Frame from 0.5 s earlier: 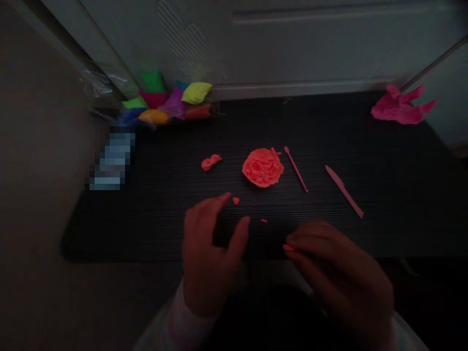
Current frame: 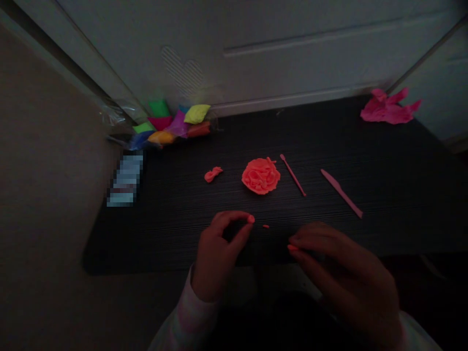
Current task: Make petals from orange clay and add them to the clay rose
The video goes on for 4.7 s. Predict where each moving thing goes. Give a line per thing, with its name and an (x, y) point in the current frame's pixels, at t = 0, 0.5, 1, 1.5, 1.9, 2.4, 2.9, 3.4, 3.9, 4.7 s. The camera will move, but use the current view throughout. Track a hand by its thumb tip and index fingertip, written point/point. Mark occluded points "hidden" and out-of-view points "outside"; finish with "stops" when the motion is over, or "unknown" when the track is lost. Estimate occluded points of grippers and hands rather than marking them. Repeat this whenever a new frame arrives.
small orange clay bud: (251, 219) (301, 319) outside outside outside outside hidden outside outside (242, 217)
small flat orange clay petal: (292, 248) (324, 327) outside outside outside outside outside outside outside (289, 222)
left hand: (250, 225)/(251, 218) (300, 326)/(303, 315) outside outside outside outside unknown
right hand: (294, 254)/(290, 248) (334, 333)/(321, 336) outside outside outside outside outside outside outside (291, 225)/(289, 224)

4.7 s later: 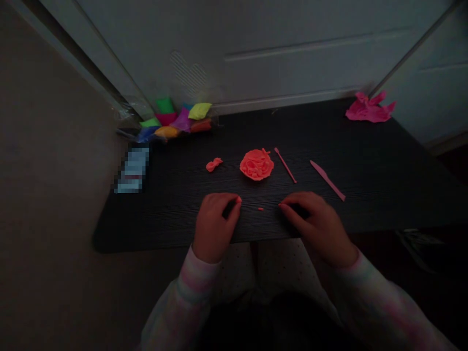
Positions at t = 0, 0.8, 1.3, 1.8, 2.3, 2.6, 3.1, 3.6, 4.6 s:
small orange clay bud: (239, 200) (234, 195) (234, 195) (234, 195) (234, 195) (234, 196) (269, 225) (284, 251) (280, 253)
small flat orange clay petal: (281, 205) (278, 202) (278, 201) (279, 202) (279, 201) (276, 200) (291, 220) (296, 245) (289, 247)
left hand: (239, 204)/(239, 200) (234, 199)/(233, 193) (233, 199)/(233, 193) (234, 198)/(233, 193) (234, 198)/(233, 193) (234, 200)/(234, 195) (268, 232)/(269, 222) (287, 263)/(288, 250) (282, 262)/(282, 250)
right hand: (282, 207)/(280, 207) (288, 217)/(277, 203) (289, 215)/(278, 202) (289, 214)/(280, 203) (290, 212)/(281, 202) (281, 205)/(274, 201) (287, 221)/(289, 219) (294, 244)/(298, 249) (295, 249)/(288, 247)

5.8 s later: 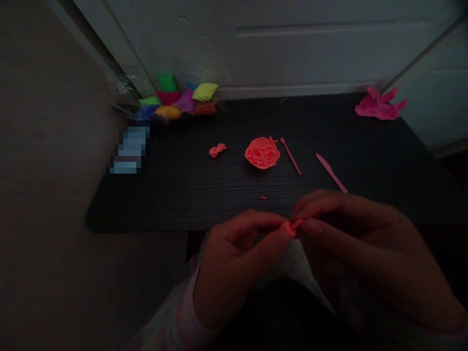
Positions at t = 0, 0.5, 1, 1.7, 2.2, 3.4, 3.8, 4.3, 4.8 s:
small orange clay bud: (287, 230) (284, 228) (281, 226) (280, 228) (274, 224) (264, 213) (281, 244) (290, 277) (287, 267)
small flat orange clay petal: (297, 224) (292, 226) (288, 223) (286, 226) (281, 222) (270, 210) (291, 245) (305, 280) (300, 269)
left hand: (288, 233)/(294, 226) (285, 232)/(289, 223) (279, 228)/(285, 222) (280, 230)/(284, 224) (272, 225)/(277, 221) (265, 213)/(266, 210) (281, 247)/(285, 240) (294, 286)/(299, 275) (290, 274)/(297, 269)
right hand: (297, 227)/(297, 227) (295, 229)/(292, 231) (292, 228)/(287, 225) (289, 227)/(286, 232) (283, 228)/(276, 222) (275, 218)/(267, 211) (294, 251)/(289, 248) (305, 286)/(302, 287) (306, 278)/(298, 273)

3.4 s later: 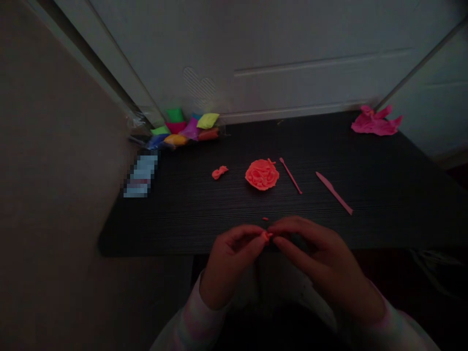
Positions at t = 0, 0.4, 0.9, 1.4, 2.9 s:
small orange clay bud: (265, 237) (280, 274) (289, 313) (286, 301) (285, 296)
small flat orange clay petal: (270, 235) (290, 275) (304, 317) (299, 305) (296, 299)
left hand: (266, 238)/(267, 234) (281, 277)/(284, 270) (293, 324)/(297, 311) (290, 310)/(296, 303) (290, 303)/(295, 296)
right hand: (275, 243)/(267, 236) (294, 282)/(287, 279) (305, 324)/(300, 326) (306, 314)/(296, 310) (304, 308)/(295, 308)

